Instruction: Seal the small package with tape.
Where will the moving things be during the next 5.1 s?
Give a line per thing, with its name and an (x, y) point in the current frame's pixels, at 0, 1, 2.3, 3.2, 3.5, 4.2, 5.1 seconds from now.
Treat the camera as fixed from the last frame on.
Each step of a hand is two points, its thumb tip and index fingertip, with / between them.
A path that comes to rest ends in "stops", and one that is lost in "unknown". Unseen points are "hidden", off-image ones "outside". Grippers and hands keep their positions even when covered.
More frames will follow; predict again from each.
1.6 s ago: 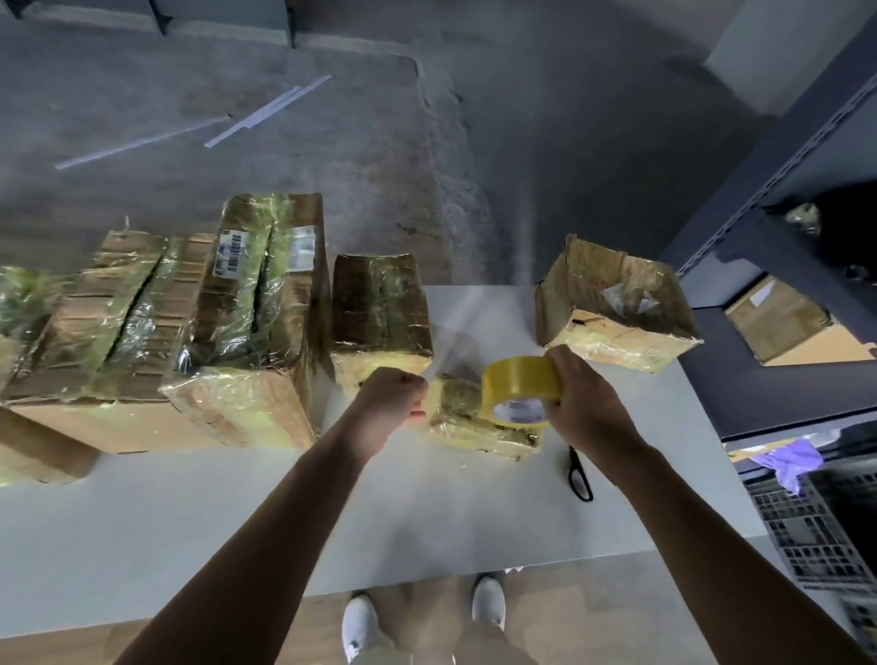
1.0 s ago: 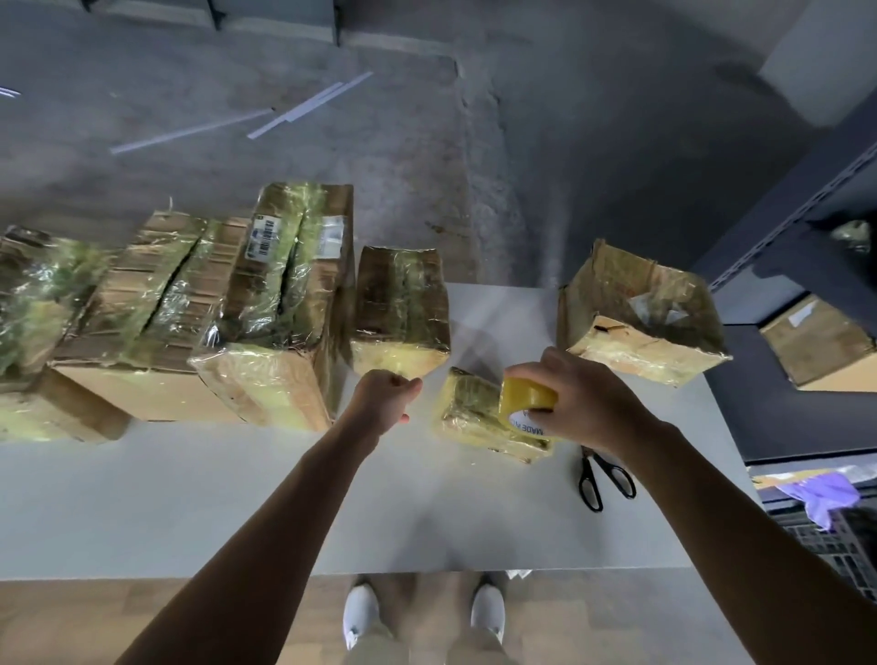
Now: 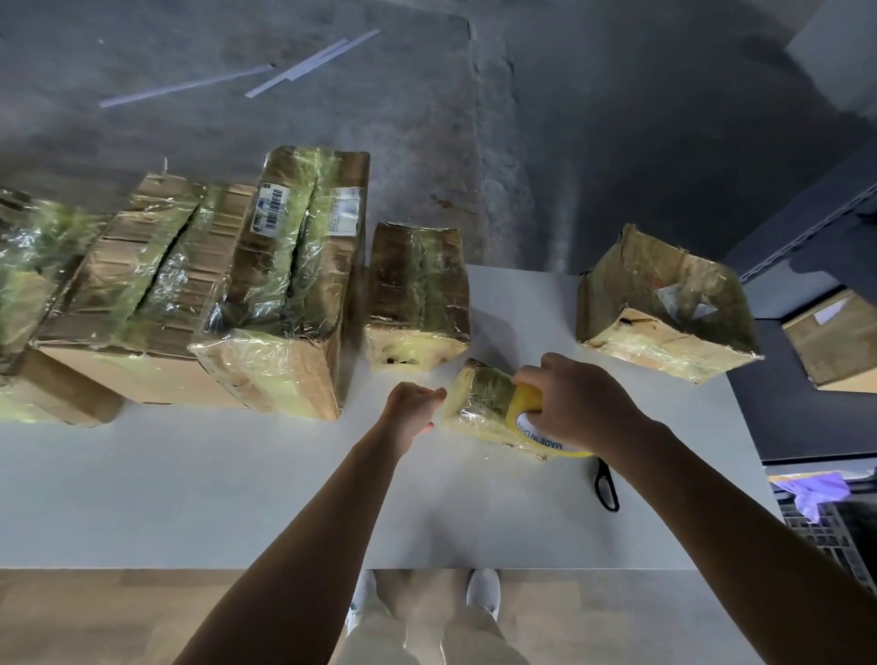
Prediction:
small tape-wrapped cardboard package: (493, 407) (500, 411) (525, 413) (522, 408) (519, 408) (522, 406) (542, 409)
yellow tape roll: (537, 420) (541, 420) (593, 439) (597, 436) (623, 441) (607, 442) (633, 408)
left hand: (438, 393)/(429, 407) (489, 408)/(482, 375) (501, 428)/(516, 395) (529, 438)/(523, 407) (518, 436)/(522, 405) (530, 431)/(549, 408) (574, 429)/(570, 358)
right hand: (513, 403)/(508, 365) (531, 422)/(513, 370) (583, 431)/(560, 407) (591, 435)/(566, 405) (621, 443)/(582, 415) (609, 446)/(576, 421) (630, 417)/(626, 369)

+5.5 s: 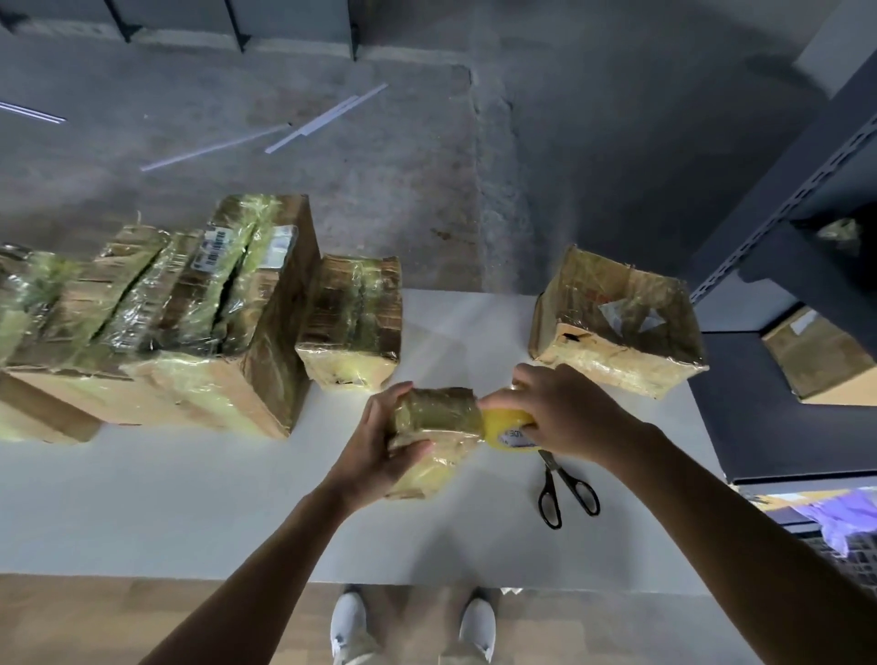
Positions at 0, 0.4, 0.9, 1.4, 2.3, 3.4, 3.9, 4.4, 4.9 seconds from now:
small tape-wrapped cardboard package: (434, 439) (413, 441) (387, 445) (394, 453) (388, 456) (374, 457) (370, 458) (363, 459) (402, 453)
yellow tape roll: (511, 422) (473, 420) (481, 456) (452, 476) (440, 435) (473, 453) (467, 465) (462, 469) (462, 423)
left hand: (432, 443)/(417, 383) (401, 435)/(420, 398) (374, 454)/(385, 416) (415, 493)/(393, 424) (378, 461)/(366, 420) (377, 476)/(374, 414) (418, 469)/(398, 447) (413, 479)/(442, 412) (404, 463)/(411, 404)
right hand: (517, 440)/(482, 403) (476, 432)/(440, 404) (474, 454)/(447, 421) (448, 464)/(422, 438) (460, 446)/(419, 406) (471, 460)/(444, 431) (458, 467)/(444, 442) (454, 468)/(434, 443) (476, 426)/(443, 379)

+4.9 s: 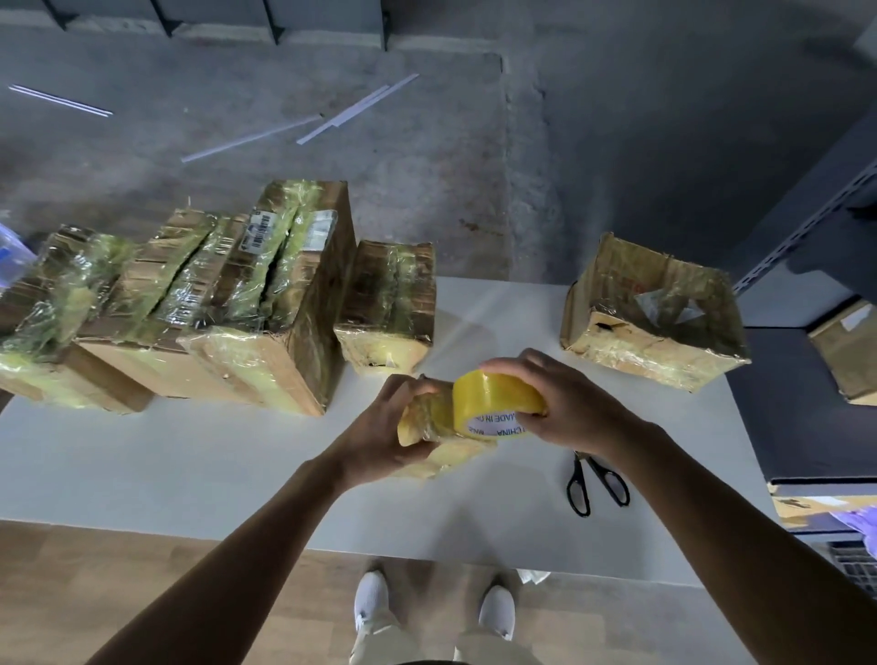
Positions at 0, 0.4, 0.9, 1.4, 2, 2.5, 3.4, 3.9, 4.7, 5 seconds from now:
small tape-wrapped cardboard package: (436, 432) (409, 426) (391, 427) (412, 426) (404, 436) (396, 434) (389, 444) (382, 442) (387, 465) (392, 465)
yellow tape roll: (496, 404) (492, 424) (454, 430) (464, 420) (467, 439) (484, 434) (471, 464) (475, 472) (502, 470) (514, 477)
left hand: (437, 442)/(445, 386) (395, 441)/(390, 386) (380, 447)/(383, 391) (438, 449)/(433, 373) (400, 448)/(386, 391) (367, 440)/(365, 393) (339, 463)/(350, 414) (387, 482)/(406, 434) (400, 442)/(417, 418) (396, 442)/(424, 416)
right hand: (510, 409)/(479, 361) (500, 427)/(464, 386) (464, 430)/(433, 394) (474, 423)/(443, 381) (483, 429)/(439, 397) (490, 448)/(456, 416) (470, 464)/(441, 443) (473, 478)/(447, 451) (509, 440)/(475, 434) (527, 449)/(482, 445)

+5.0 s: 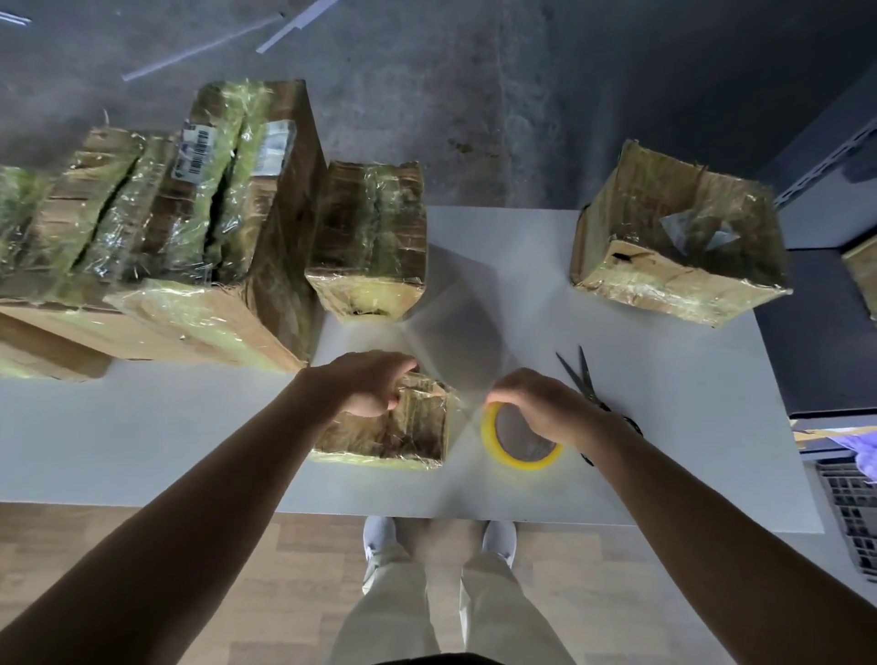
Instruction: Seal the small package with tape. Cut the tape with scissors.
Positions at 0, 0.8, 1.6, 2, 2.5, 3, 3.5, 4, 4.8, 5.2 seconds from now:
small tape-wrapped cardboard package: (386, 424) (390, 447) (393, 450) (382, 439) (387, 447) (382, 430) (356, 392) (358, 391) (365, 421) (374, 422)
yellow tape roll: (522, 432) (498, 420) (498, 420) (498, 420) (498, 420) (501, 390) (513, 345) (509, 369) (515, 411) (508, 411)
black-handled scissors: (592, 396) (589, 386) (599, 415) (588, 416) (597, 402) (606, 428) stops
left hand: (390, 399)/(420, 368) (430, 419)/(454, 380) (445, 398)/(442, 404) (446, 387)/(455, 387) (441, 395)/(432, 383) (417, 402)/(421, 362) (402, 436)/(406, 373) (393, 424)/(425, 389) (407, 386)/(434, 374) (413, 383)/(436, 381)
right hand: (534, 398)/(485, 396) (580, 401)/(577, 376) (603, 424)/(610, 413) (579, 427)/(595, 413) (583, 411)/(590, 397) (527, 377)/(535, 356) (539, 345)/(532, 308) (550, 379)/(531, 350) (539, 407)/(523, 383) (532, 392)/(540, 380)

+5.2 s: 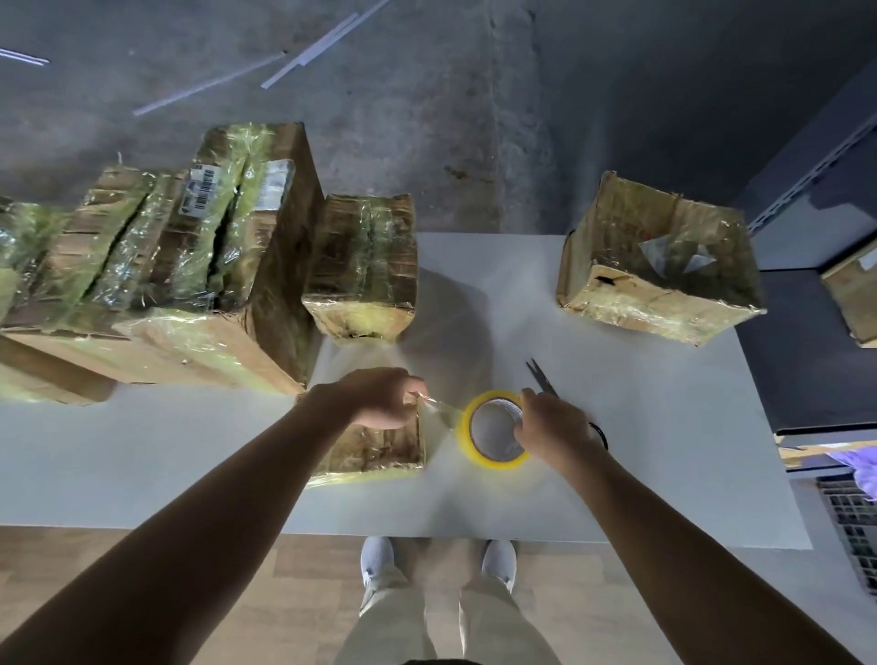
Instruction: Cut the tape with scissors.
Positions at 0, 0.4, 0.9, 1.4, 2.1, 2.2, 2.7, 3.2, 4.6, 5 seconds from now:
small tape-wrapped cardboard package: (367, 441) (372, 450) (371, 476) (357, 483) (361, 483) (363, 485) (357, 476) (359, 394) (360, 442) (360, 442)
yellow tape roll: (496, 429) (501, 427) (478, 438) (464, 439) (464, 439) (464, 439) (462, 438) (501, 390) (507, 399) (497, 381)
black-handled scissors: (556, 399) (556, 399) (556, 399) (556, 399) (552, 414) (542, 421) (495, 398) (548, 370) (552, 374) (545, 455)
left hand: (405, 403)/(428, 401) (410, 400)/(425, 392) (394, 402)/(405, 394) (408, 404)/(413, 398) (420, 400)/(424, 391) (417, 398)/(416, 382) (385, 458)/(382, 405) (378, 422)/(380, 351) (494, 400)/(482, 364) (487, 381)/(469, 348)
right hand: (521, 411)/(529, 399) (529, 406)/(533, 400) (505, 420)/(511, 407) (518, 405)/(531, 402) (553, 436)/(566, 428) (546, 439)/(555, 429) (475, 416)/(504, 408) (535, 383)/(546, 375) (524, 393)/(549, 377) (529, 470)/(539, 473)

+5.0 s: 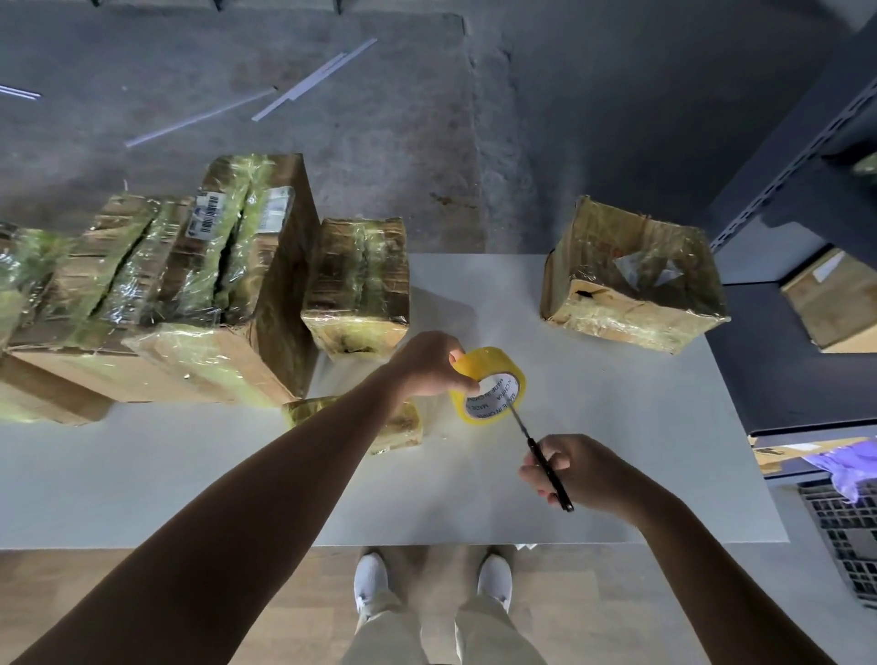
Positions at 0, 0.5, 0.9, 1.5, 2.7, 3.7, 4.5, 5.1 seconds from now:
yellow tape roll: (488, 385) (497, 379) (498, 380) (494, 375) (495, 367) (509, 342) (508, 349) (541, 377)
black-handled scissors: (533, 446) (500, 473) (479, 462) (462, 441) (467, 445) (493, 430) (484, 431) (484, 431)
left hand: (478, 389)/(460, 359) (487, 382)/(469, 357) (489, 382)/(467, 357) (487, 376)/(465, 355) (485, 367)/(459, 354) (496, 339)/(473, 348) (494, 338)/(471, 345) (459, 337)/(455, 345)
right hand: (520, 470)/(530, 474) (483, 486)/(498, 508) (457, 468)/(470, 491) (444, 447)/(455, 471) (453, 460)/(471, 472) (495, 440)/(508, 425) (537, 354)/(538, 365) (555, 391)/(557, 417)

